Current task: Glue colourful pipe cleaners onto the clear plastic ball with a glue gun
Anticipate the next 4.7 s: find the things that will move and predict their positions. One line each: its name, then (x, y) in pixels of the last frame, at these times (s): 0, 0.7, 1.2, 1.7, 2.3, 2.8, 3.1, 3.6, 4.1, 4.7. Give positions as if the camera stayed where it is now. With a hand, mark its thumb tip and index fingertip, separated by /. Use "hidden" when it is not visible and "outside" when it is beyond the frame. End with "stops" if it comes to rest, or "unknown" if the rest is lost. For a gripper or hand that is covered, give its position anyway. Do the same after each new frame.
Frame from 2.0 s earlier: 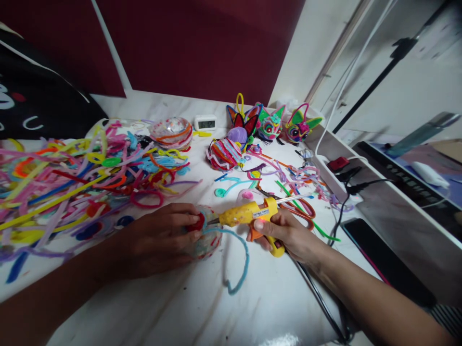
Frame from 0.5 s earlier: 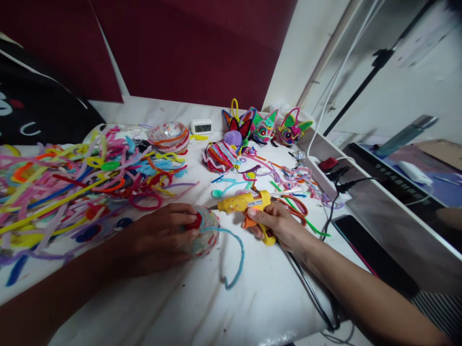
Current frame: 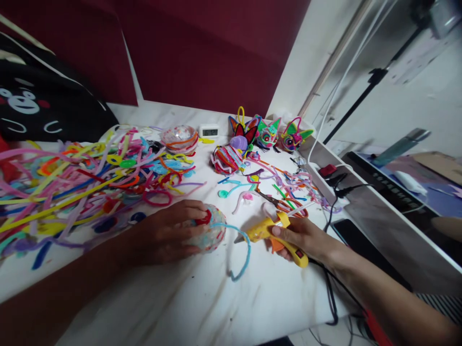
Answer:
yellow hot glue gun: (270, 229) (266, 245) stops
clear plastic ball with red centre: (209, 229) (208, 229) (208, 229) (208, 229) (206, 228) (199, 232) (198, 232) (198, 233) (198, 232) (197, 237)
light blue pipe cleaner: (248, 243) (239, 226) (247, 231) (244, 231) (241, 229) (241, 247) (239, 245) (242, 238) (242, 240) (242, 243)
left hand: (196, 243)/(205, 234) (197, 247)/(209, 234) (197, 248)/(208, 234) (199, 246)/(209, 234) (210, 246)/(201, 213) (189, 257)/(202, 214) (185, 258)/(201, 210) (188, 254)/(204, 215) (197, 248)/(197, 213) (190, 255)/(201, 215)
right hand: (268, 232)/(276, 244) (233, 233)/(228, 227) (217, 215)/(219, 215) (219, 211)/(214, 214) (219, 209)/(214, 212) (216, 226)/(214, 229) (216, 226)/(215, 230) (216, 226)/(217, 226) (215, 229)/(216, 230) (214, 231)/(215, 232)

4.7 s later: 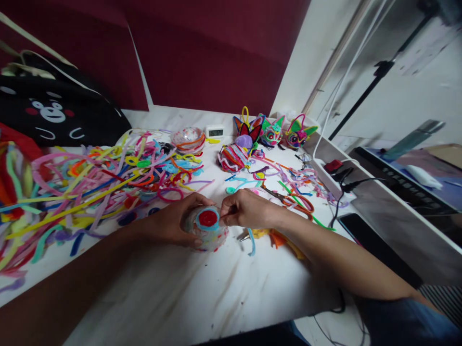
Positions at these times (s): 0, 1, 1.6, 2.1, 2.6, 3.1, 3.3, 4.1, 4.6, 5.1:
yellow hot glue gun: (271, 235) (271, 235) hidden hidden hidden (270, 225) (271, 225) (260, 209) (248, 214) (249, 218)
light blue pipe cleaner: (250, 234) (251, 251) (252, 250) (253, 245) (229, 259) stops
left hand: (203, 244)/(211, 209) (206, 230)/(213, 218) (205, 233)/(220, 231) (201, 243)/(218, 237) (195, 242)/(214, 238) (195, 239)/(215, 237) (198, 236)/(213, 232) (199, 233)/(212, 226) stops
right hand: (223, 224)/(225, 224) (227, 233)/(228, 237) (227, 229)/(226, 233) (227, 226)/(226, 228) (224, 221)/(227, 226) (282, 242)/(285, 231) (285, 244)/(287, 235) (264, 228)/(274, 227) (249, 229)/(258, 231) (250, 233)/(255, 233)

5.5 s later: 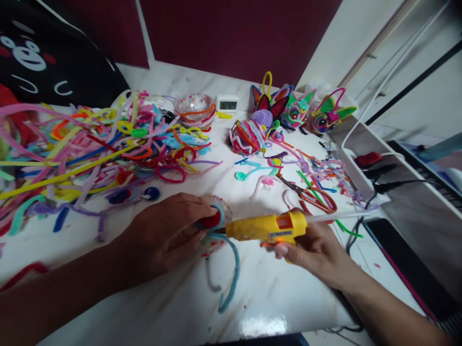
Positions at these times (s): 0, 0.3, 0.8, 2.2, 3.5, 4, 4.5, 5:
yellow hot glue gun: (269, 228) (273, 265) (264, 280) (268, 271) (266, 271) (261, 258) stops
right hand: (274, 248)/(272, 239) (275, 274)/(273, 255) (287, 274)/(257, 254) (284, 276)/(261, 255) (281, 269)/(262, 254) (272, 257)/(259, 245) stops

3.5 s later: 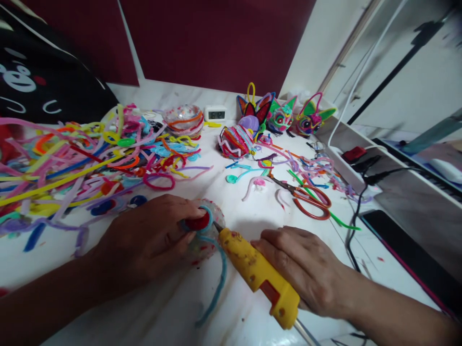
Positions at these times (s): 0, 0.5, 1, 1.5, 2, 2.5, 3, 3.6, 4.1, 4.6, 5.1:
yellow hot glue gun: (260, 273) (255, 260) (253, 262) (255, 262) (248, 258) (254, 266) (250, 254) (246, 245) (253, 254) (259, 271) (259, 278)
right hand: (275, 267)/(256, 255) (266, 257)/(252, 246) (266, 259)/(252, 249) (266, 258)/(251, 248) (259, 258)/(245, 242) (266, 264)/(249, 248) (258, 251)/(245, 239) (256, 247)/(242, 236) (260, 262)/(249, 246) (270, 264)/(256, 254) (276, 271)/(255, 259)

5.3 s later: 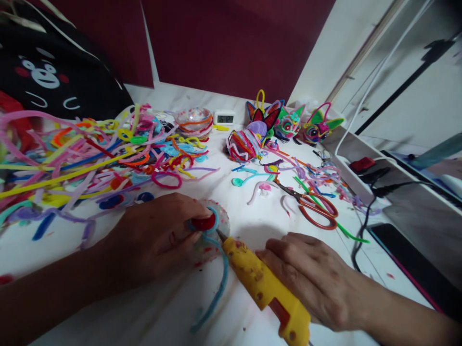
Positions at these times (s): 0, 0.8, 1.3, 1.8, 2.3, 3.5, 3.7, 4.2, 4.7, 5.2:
yellow hot glue gun: (266, 285) (264, 288) (266, 282) (268, 277) (267, 272) (268, 277) (271, 255) (254, 244) (260, 250) (260, 250)
light blue pipe cleaner: (225, 272) (225, 272) (225, 272) (225, 272) (225, 272) (225, 272) (225, 272) (225, 272) (256, 227) (245, 216)
right hand: (284, 282)/(260, 267) (279, 280)/(254, 263) (282, 273)/(261, 263) (283, 270)/(261, 259) (282, 269)/(261, 258) (284, 277)/(262, 260) (279, 255)/(265, 239) (261, 260)/(244, 244) (231, 226)/(228, 233) (225, 211)/(216, 217)

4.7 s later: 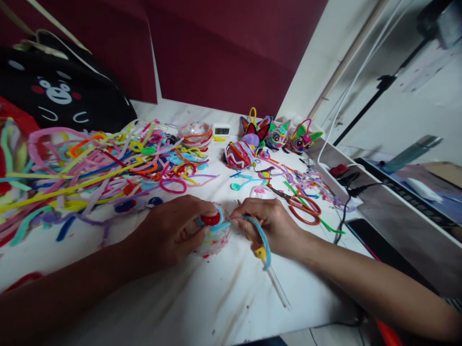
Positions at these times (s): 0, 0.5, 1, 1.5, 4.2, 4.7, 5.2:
light blue pipe cleaner: (254, 222) (244, 215) (236, 217) (219, 212) (238, 209) stops
left hand: (201, 223)/(214, 216) (200, 225)/(214, 217) (196, 222)/(210, 217) (203, 219)/(208, 202) unknown
right hand: (235, 221)/(232, 227) (228, 211)/(221, 216) (221, 209)/(207, 213) (223, 207)/(213, 215) (225, 217)/(215, 220) stops

